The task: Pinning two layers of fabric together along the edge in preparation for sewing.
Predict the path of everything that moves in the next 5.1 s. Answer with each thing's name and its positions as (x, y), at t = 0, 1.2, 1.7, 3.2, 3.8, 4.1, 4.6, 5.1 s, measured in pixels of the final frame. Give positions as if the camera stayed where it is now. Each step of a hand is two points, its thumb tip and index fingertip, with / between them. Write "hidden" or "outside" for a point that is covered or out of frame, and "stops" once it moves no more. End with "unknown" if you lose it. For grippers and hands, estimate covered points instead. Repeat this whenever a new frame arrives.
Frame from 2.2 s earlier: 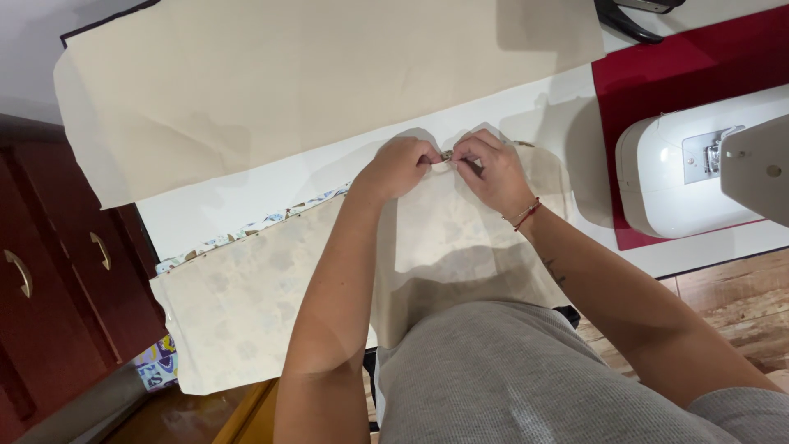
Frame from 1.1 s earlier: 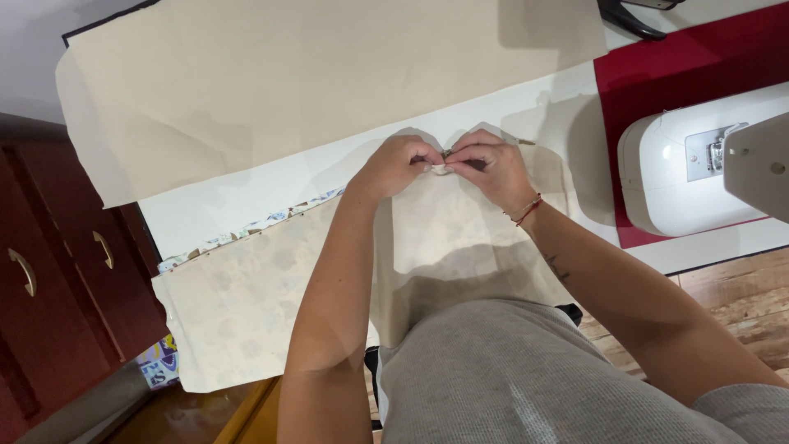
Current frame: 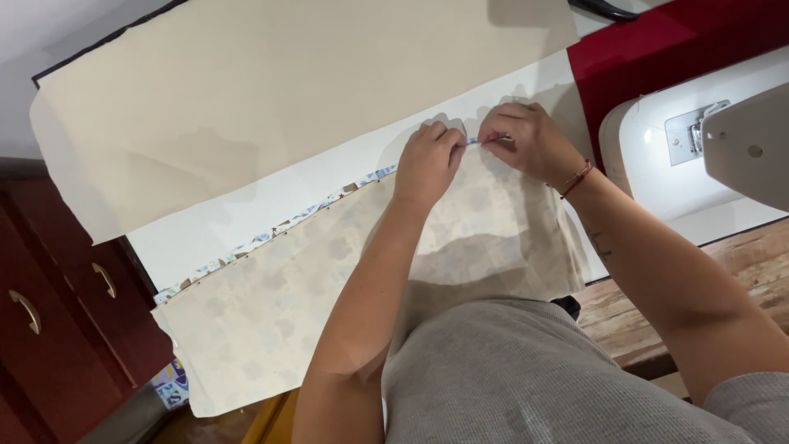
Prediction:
cream and patterned layered fabric: (364, 265) (378, 257) (383, 257) (381, 250) (367, 257) stops
left hand: (457, 149)/(457, 147) (464, 145)/(465, 143) (457, 149)/(461, 148) (444, 179)/(449, 155) (494, 188)/(457, 152) (504, 186)/(469, 146) (506, 185)/(474, 141) (504, 183)/(482, 139)
right hand: (485, 140)/(485, 138) (485, 140)/(490, 141) (489, 143)/(492, 145) (496, 150)/(493, 147) (503, 160)/(487, 144) (507, 169)/(489, 145) (531, 145)/(516, 137) (498, 136)/(498, 132)

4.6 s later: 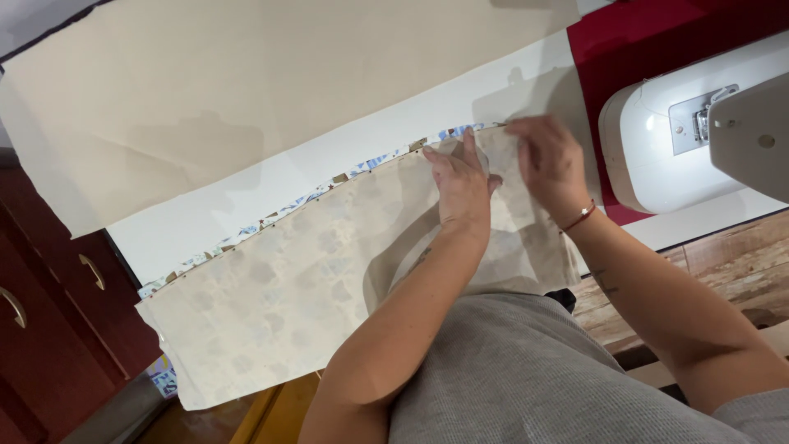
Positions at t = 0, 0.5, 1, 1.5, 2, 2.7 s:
left hand: (498, 178)/(465, 132) (496, 176)/(473, 130) (495, 175)/(473, 130) (493, 175)/(474, 130) (497, 174)/(472, 131) (465, 136)/(464, 134)
right hand: (523, 137)/(507, 129) (489, 127)/(489, 123) (497, 134)/(494, 135) (491, 123)/(488, 116) (490, 129)/(492, 121) (487, 140)/(493, 129)

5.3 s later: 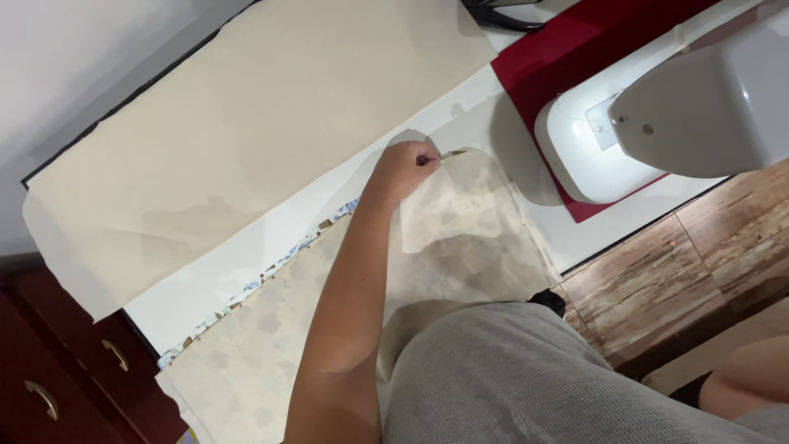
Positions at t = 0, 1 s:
right hand: (717, 245)/(669, 229) (452, 164)/(457, 157)

